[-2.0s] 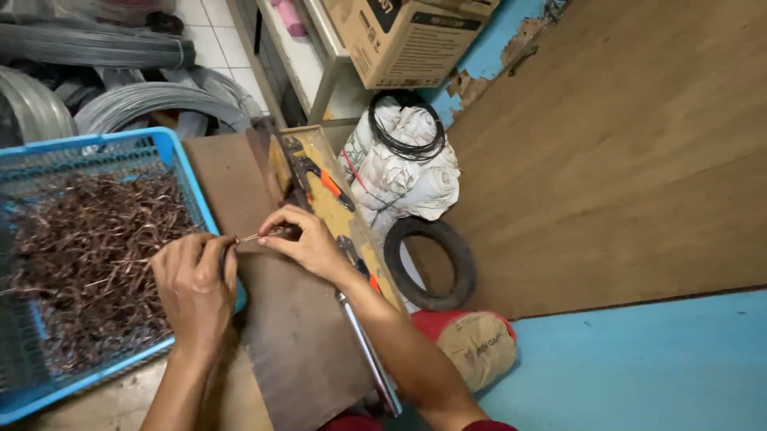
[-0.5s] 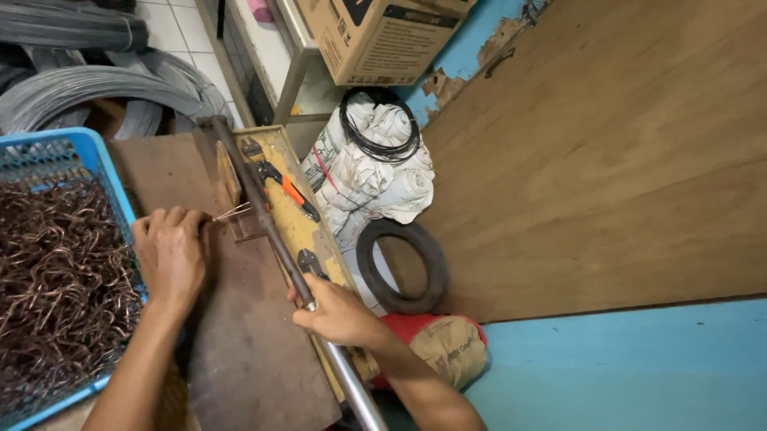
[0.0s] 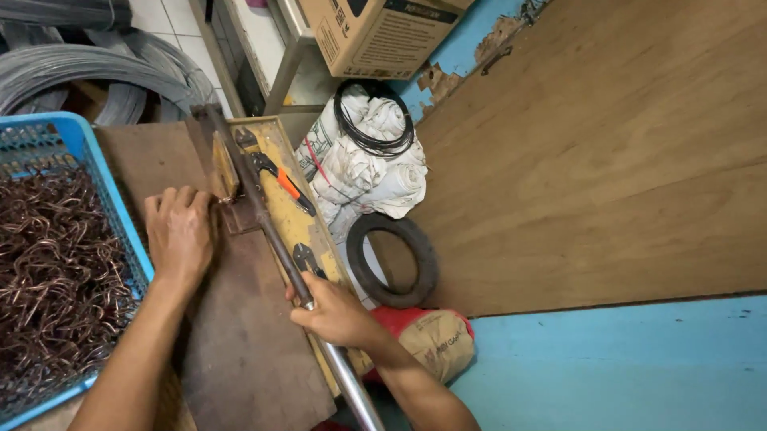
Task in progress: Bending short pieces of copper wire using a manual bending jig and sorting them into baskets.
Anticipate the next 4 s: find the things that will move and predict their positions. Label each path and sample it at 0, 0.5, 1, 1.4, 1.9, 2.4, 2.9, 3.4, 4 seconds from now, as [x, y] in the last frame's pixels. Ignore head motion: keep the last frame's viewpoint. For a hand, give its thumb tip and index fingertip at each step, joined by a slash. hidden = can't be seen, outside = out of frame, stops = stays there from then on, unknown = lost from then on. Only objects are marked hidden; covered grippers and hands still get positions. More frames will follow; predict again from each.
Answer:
long metal bending jig lever: [294, 275] [289, 275] [284, 275] [281, 270] [280, 269] [279, 269] [280, 270] [275, 271] [281, 262]
left hand: [215, 204]/[206, 209] [209, 197]/[205, 202] [196, 199]/[202, 190] [202, 194]/[207, 190] [218, 191]/[208, 193] [219, 196]/[209, 198] [217, 191]/[208, 192] [209, 187]/[209, 182] [220, 186]/[220, 191]
right hand: [297, 318]/[292, 303] [292, 323]/[291, 306] [277, 317]/[280, 307] [273, 288]/[284, 309] [274, 289]/[283, 313] [277, 290]/[283, 316] [274, 291]/[289, 313] [270, 293]/[283, 313] [280, 289]/[287, 304]

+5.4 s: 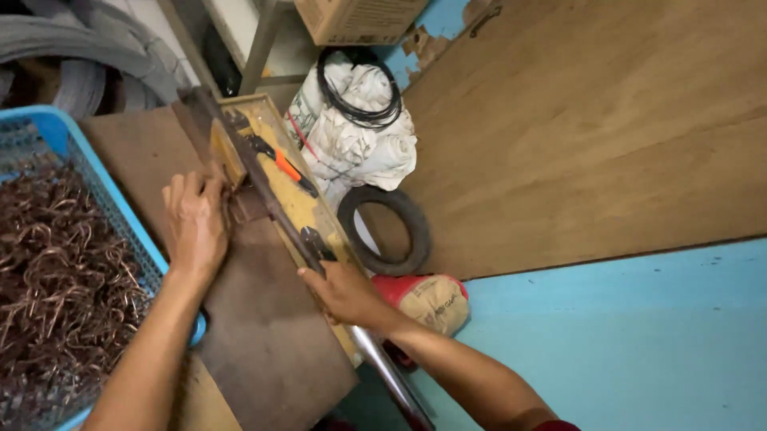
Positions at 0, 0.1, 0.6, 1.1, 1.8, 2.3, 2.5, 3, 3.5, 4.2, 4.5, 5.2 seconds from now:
long metal bending jig lever: [306, 255] [305, 256] [300, 256] [294, 257] [296, 269] stops
short copper wire piece: [234, 192] [234, 190] [260, 233] [198, 251] [168, 296] [116, 318] [101, 322] [9, 328] hidden hidden hidden hidden
short copper wire piece: hidden hidden hidden hidden hidden hidden hidden hidden hidden hidden outside [148, 308]
left hand: [228, 192]/[221, 197] [222, 194]/[218, 201] [254, 244]/[248, 248] [179, 270]/[179, 279] [137, 322]/[130, 320] [80, 335]/[64, 334] [58, 337]/[42, 338] outside outside outside outside [125, 329]/[122, 323]
right hand: [301, 269]/[318, 296] [301, 270]/[319, 297] [300, 278]/[312, 301] [292, 278]/[303, 297] [188, 296]/[173, 263] [134, 326]/[130, 290] [122, 330]/[120, 293] [54, 312]/[56, 282] outside outside outside [172, 315]/[152, 285]

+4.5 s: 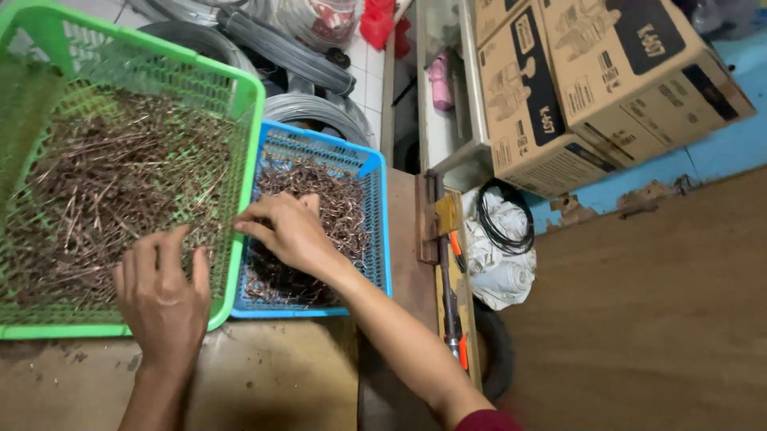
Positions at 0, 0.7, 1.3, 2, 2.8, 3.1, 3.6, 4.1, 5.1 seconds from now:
long metal bending jig lever: [448, 308] [448, 308] [441, 315] [476, 309] [473, 312] [472, 313] [471, 312] [460, 317] [449, 317]
short copper wire piece: [222, 220] [406, 268] [429, 258] [434, 247] [437, 246] [437, 248] [435, 247] [435, 241] [441, 239]
left hand: [195, 248]/[181, 231] [392, 272]/[394, 267] [414, 256]/[411, 257] [425, 244]/[415, 245] [432, 244]/[423, 243] [432, 238]/[417, 245] [421, 242]/[425, 238] [424, 238]/[420, 237] [432, 240]/[425, 235]
right hand: [235, 227]/[236, 228] [412, 280]/[414, 258] [441, 358]/[452, 360] [485, 358]/[486, 366] [481, 359]/[480, 359] [479, 359]/[480, 345] [479, 360]/[481, 363] [461, 365]/[471, 374] [452, 375]/[461, 374]

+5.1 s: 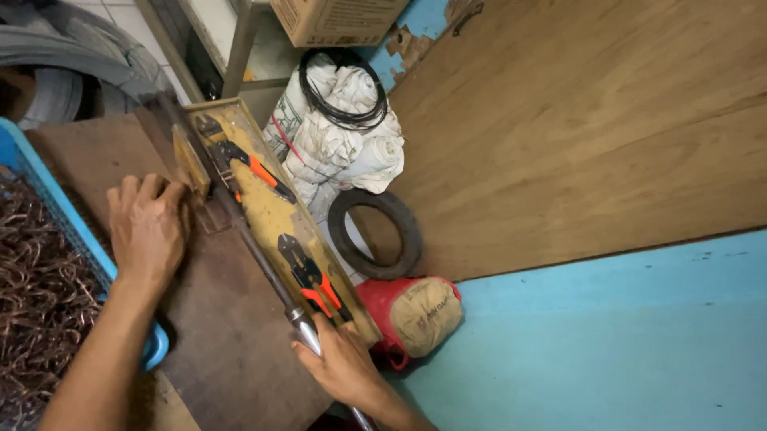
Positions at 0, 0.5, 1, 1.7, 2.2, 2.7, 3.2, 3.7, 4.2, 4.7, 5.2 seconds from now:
long metal bending jig lever: [271, 275] [271, 277] [272, 276] [273, 281] [290, 288] [280, 285] [282, 266] [286, 270] [280, 276] [269, 282] [253, 299]
short copper wire piece: [206, 183] [202, 185] [202, 182] [201, 188] [201, 191] [202, 194] [202, 197] [206, 198] [180, 243] [153, 302] [64, 367]
left hand: [187, 196]/[181, 190] [176, 191]/[180, 186] [174, 186]/[179, 184] [183, 181]/[177, 174] [178, 188]/[179, 171] [172, 183]/[179, 176] [193, 197]/[187, 199] [191, 204]/[193, 202] [153, 257]/[155, 251] [137, 318]/[134, 311] [44, 391]/[37, 391]
right hand: [294, 347]/[311, 332] [303, 366]/[325, 353] [305, 360]/[325, 354] [301, 360]/[319, 344] [309, 357]/[319, 334] [302, 358]/[311, 339] [317, 356]/[333, 361] [320, 358]/[341, 364] [311, 359]/[328, 354] [291, 341]/[308, 306] [95, 372]/[87, 330]

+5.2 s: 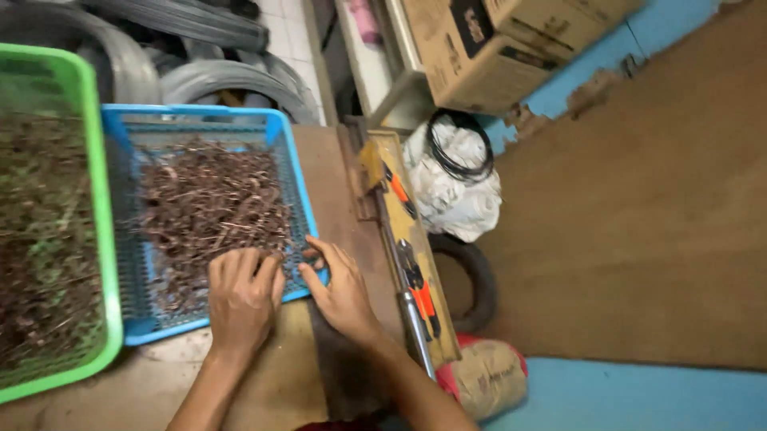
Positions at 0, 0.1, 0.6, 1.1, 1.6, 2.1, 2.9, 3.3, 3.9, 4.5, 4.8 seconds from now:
long metal bending jig lever: [398, 271] [398, 271] [398, 271] [398, 271] [398, 271] [398, 271] [395, 263] [423, 249] [424, 248] [404, 259] [403, 259]
short copper wire piece: hidden hidden hidden hidden [32, 228] [234, 275] [368, 226] [372, 209] [370, 190] [373, 183] [372, 184]
left hand: [277, 266]/[276, 263] [249, 259]/[242, 230] [127, 298]/[116, 281] [112, 304]/[86, 287] [99, 305]/[69, 279] [197, 285]/[216, 265] [348, 231]/[344, 229] [353, 211]/[351, 210] [363, 188]/[355, 189] [360, 182]/[357, 178] [359, 185]/[356, 181]
right hand: [303, 267]/[306, 239] [273, 261]/[284, 219] [106, 234]/[96, 222] [56, 220]/[37, 212] [84, 236]/[33, 231] [253, 284]/[246, 282] [397, 328]/[415, 297] [436, 315]/[442, 304] [441, 310]/[444, 305] [415, 322]/[425, 317] [416, 322]/[423, 317]

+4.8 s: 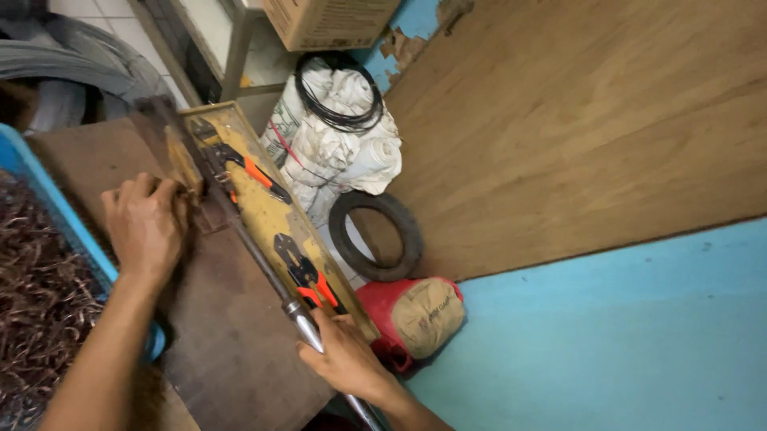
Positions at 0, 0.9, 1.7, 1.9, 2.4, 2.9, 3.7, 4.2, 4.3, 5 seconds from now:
short copper wire piece: [201, 188] [202, 188] [200, 191] [201, 193] [200, 197] [198, 201] [204, 201] [197, 233] [181, 245] [181, 288]
left hand: [180, 196]/[176, 192] [181, 197]/[176, 180] [187, 191]/[175, 187] [187, 191]/[176, 187] [161, 169]/[167, 171] [179, 195]/[183, 182] [186, 207]/[193, 206] [173, 238]/[177, 238] [163, 250]/[163, 252] [164, 302]/[162, 304]
right hand: [299, 347]/[310, 334] [294, 359]/[315, 351] [295, 357]/[314, 350] [298, 357]/[315, 352] [306, 352]/[316, 331] [301, 365]/[321, 358] [318, 350]/[337, 344] [311, 356]/[336, 357] [309, 362]/[330, 352] [272, 327]/[278, 287]

